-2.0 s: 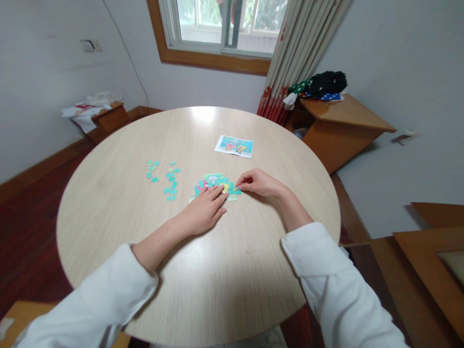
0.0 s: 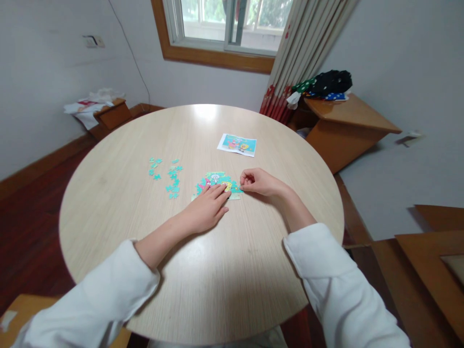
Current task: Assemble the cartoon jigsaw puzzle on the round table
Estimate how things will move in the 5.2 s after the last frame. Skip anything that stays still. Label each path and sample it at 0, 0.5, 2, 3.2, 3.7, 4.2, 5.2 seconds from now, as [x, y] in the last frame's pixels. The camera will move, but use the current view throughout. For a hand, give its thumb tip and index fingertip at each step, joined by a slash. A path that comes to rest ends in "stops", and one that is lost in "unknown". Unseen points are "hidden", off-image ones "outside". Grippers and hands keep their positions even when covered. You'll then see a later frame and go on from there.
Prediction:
small turquoise jigsaw piece: [175, 161] [175, 161] [175, 161] [169, 165] [166, 163] [169, 153] [178, 163]
left hand: [227, 208]/[231, 195] [227, 208]/[231, 194] [163, 165]/[169, 161] [168, 167]/[168, 167] [162, 162]/[165, 166] [169, 152]/[167, 156] [180, 162]/[177, 158]

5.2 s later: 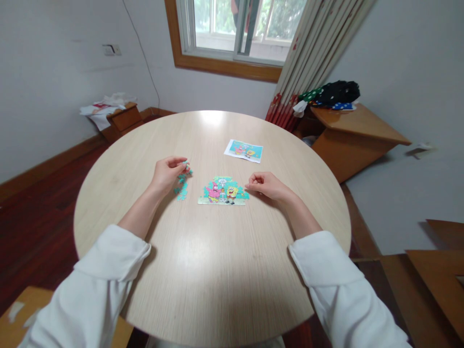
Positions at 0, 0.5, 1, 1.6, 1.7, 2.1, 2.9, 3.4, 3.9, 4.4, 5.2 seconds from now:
small turquoise jigsaw piece: [188, 165] [198, 172] [199, 173] [199, 176] [199, 177] stops
left hand: [189, 165]/[187, 161] [203, 173]/[199, 171] [200, 174]/[200, 173] [198, 176]/[199, 175] [199, 176]/[200, 176] [200, 176]/[201, 177] [184, 165]/[187, 167] [156, 164]/[162, 161] [166, 169]/[164, 170] [163, 168]/[163, 169] [157, 163]/[160, 168]

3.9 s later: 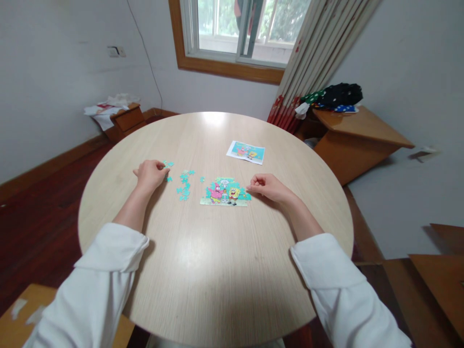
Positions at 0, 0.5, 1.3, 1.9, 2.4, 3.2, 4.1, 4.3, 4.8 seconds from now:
small turquoise jigsaw piece: hidden hidden [165, 168] [166, 165] [168, 165] [171, 163] [200, 177] [204, 178] [205, 178]
left hand: [168, 169]/[166, 170] [165, 168]/[165, 169] [159, 163]/[162, 168] [162, 161]/[167, 165] [166, 160]/[167, 164] [171, 165]/[172, 162] [201, 174]/[197, 174] [202, 176]/[200, 175] [204, 179]/[204, 176]

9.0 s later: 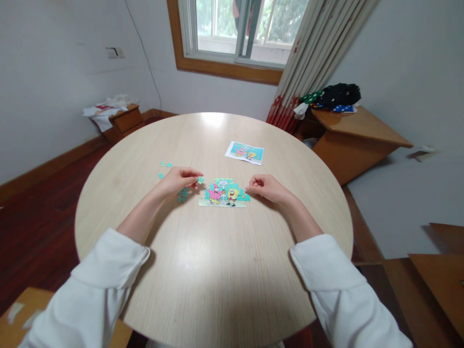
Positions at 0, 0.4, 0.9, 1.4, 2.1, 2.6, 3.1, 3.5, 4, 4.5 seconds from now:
small turquoise jigsaw piece: [201, 180] [200, 180] [200, 181] [206, 181] [222, 190] [223, 190] [242, 176] [236, 178] stops
left hand: [200, 181]/[201, 178] [200, 180]/[201, 177] [202, 179]/[201, 177] [206, 183]/[207, 180] [223, 196]/[220, 190] [223, 194]/[218, 188] [218, 193]/[224, 194] [224, 202]/[228, 195] stops
right hand: [244, 190]/[252, 190] [244, 190]/[252, 190] [244, 190]/[252, 190] [243, 189]/[252, 189] [227, 188]/[225, 185] [224, 192]/[218, 188] [241, 174]/[240, 174] [236, 176]/[234, 177] stops

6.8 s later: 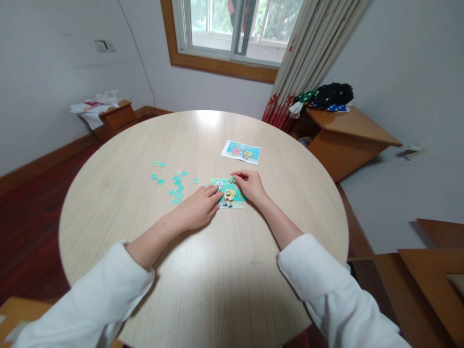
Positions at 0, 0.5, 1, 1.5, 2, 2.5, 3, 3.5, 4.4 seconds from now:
small turquoise jigsaw piece: [232, 179] [228, 179] [218, 185] [217, 184] [214, 184] [204, 180] stops
left hand: [219, 205]/[224, 197] [218, 196]/[222, 196] [216, 191]/[219, 188] [216, 189]/[215, 191] [212, 185]/[215, 184] [201, 179]/[205, 178] [201, 179]/[206, 177] [204, 180]/[204, 179] [199, 180]/[202, 177]
right hand: [233, 177]/[229, 176] [229, 177]/[226, 176] [218, 185]/[217, 182] [219, 189]/[218, 181] [217, 186]/[219, 183] [224, 186]/[219, 187] [225, 186]/[219, 188] stops

